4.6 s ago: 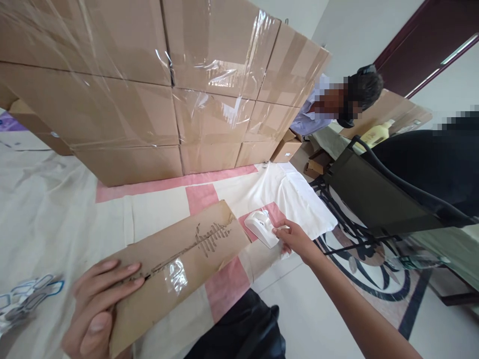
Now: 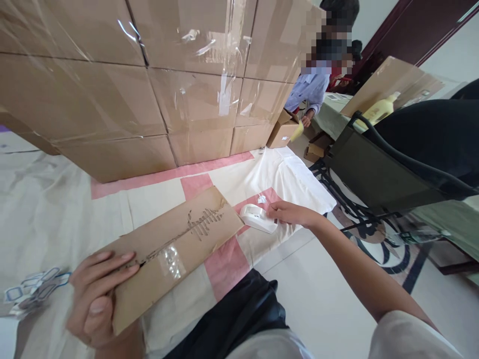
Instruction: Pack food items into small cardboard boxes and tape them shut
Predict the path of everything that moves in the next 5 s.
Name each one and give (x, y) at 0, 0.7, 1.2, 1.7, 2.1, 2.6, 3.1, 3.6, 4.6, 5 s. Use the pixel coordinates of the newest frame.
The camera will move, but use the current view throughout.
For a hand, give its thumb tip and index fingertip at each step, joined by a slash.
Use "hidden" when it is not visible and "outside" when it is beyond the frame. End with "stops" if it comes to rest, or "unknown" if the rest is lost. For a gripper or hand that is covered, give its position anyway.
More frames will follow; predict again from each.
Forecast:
closed cardboard box with printed text: hidden (175, 252) (175, 254) (176, 253) (175, 251) (175, 253) (177, 249) (187, 235) (192, 240) (191, 237)
right hand: (263, 217)/(275, 220) (262, 218)/(281, 215) (268, 217)/(283, 214) (265, 212)/(280, 213) (262, 207)/(277, 216) (280, 219)/(275, 219) (280, 214)/(275, 214) (283, 210)/(279, 207) (278, 207)/(271, 194) (278, 206)/(270, 194)

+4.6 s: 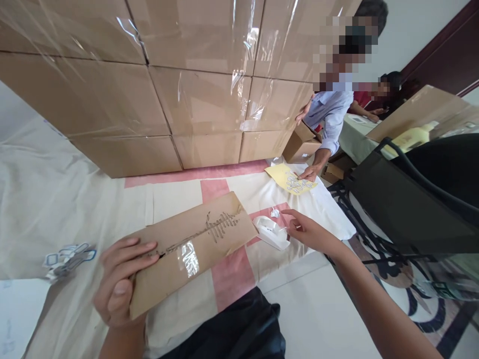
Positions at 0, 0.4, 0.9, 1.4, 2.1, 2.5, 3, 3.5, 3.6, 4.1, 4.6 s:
strip of clear tape: hidden hidden hidden hidden (292, 237) (290, 236) (292, 237) (290, 237) (290, 237) (293, 237) (178, 281)
left hand: (126, 278)/(155, 261) (127, 279)/(154, 258) (127, 279)/(154, 257) (125, 280)/(154, 258) (123, 282)/(155, 262) (121, 283)/(153, 262) (123, 282)/(154, 261) (123, 281)/(154, 261) (123, 282)/(154, 262) (127, 279)/(155, 257) (129, 310)/(133, 306)
right hand: (286, 229)/(279, 213) (285, 228)/(278, 213) (285, 235)/(281, 220) (289, 238)/(286, 230) (293, 235)/(301, 246) (292, 234)/(297, 244) (293, 236)/(299, 246) (288, 235)/(296, 247) (288, 236)/(296, 247) (294, 236)/(299, 247) (228, 279)/(220, 282)

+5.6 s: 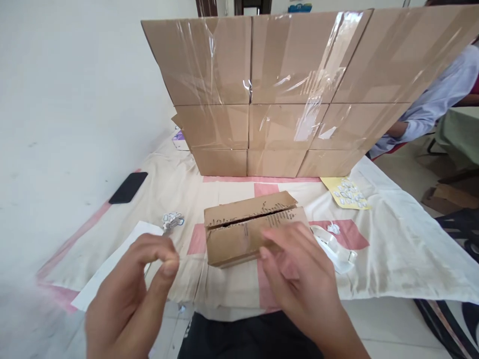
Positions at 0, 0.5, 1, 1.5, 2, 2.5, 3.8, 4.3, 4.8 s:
closed cardboard box with printed text: (251, 228) (251, 225) (253, 228) (252, 232) (250, 231) (248, 227) (228, 213) stops
strip of clear tape: (218, 236) (211, 232) (213, 228) (213, 220) (217, 225) hidden hidden hidden hidden
small white label sticker: hidden hidden hidden hidden hidden hidden hidden (347, 191) (338, 182)
right hand: (267, 244)/(260, 228) (238, 230)/(230, 211) (239, 230)/(230, 213) (239, 230)/(230, 213) (238, 229)/(230, 214) (235, 225)/(230, 214) (351, 192)/(343, 189) (350, 192)/(346, 194) (336, 181)/(336, 184)

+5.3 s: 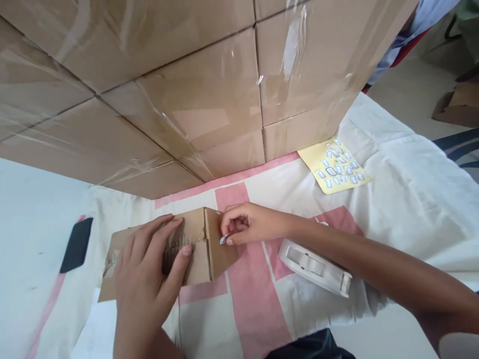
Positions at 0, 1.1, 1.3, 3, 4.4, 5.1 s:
closed cardboard box with printed text: (171, 251) (173, 255) (173, 253) hidden (389, 99) hidden
left hand: (187, 245)/(184, 222) (196, 248)/(192, 221) (196, 249)/(191, 222) unknown
right hand: (226, 249)/(229, 241) (217, 235)/(231, 224) (217, 236)/(230, 225) (225, 303)/(192, 203) (303, 132)/(364, 41) (80, 165)/(82, 138)

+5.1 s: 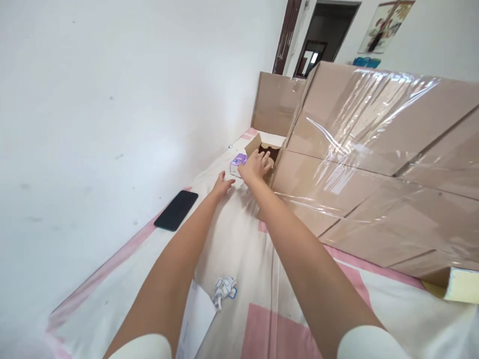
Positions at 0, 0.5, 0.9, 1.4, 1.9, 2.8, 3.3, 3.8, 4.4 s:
open cardboard box: (263, 155) (259, 155) (214, 161) (303, 347) hidden outside outside outside outside
purple soft packet: (238, 165) (232, 168) (168, 190) (209, 330) outside hidden hidden outside hidden
left hand: (235, 176)/(230, 173) (229, 162)/(227, 164) (176, 198)/(154, 188) (212, 356)/(196, 296) outside/(227, 318) outside outside outside outside
right hand: (243, 164)/(257, 152) (242, 169)/(240, 170) (207, 208)/(209, 210) outside unknown

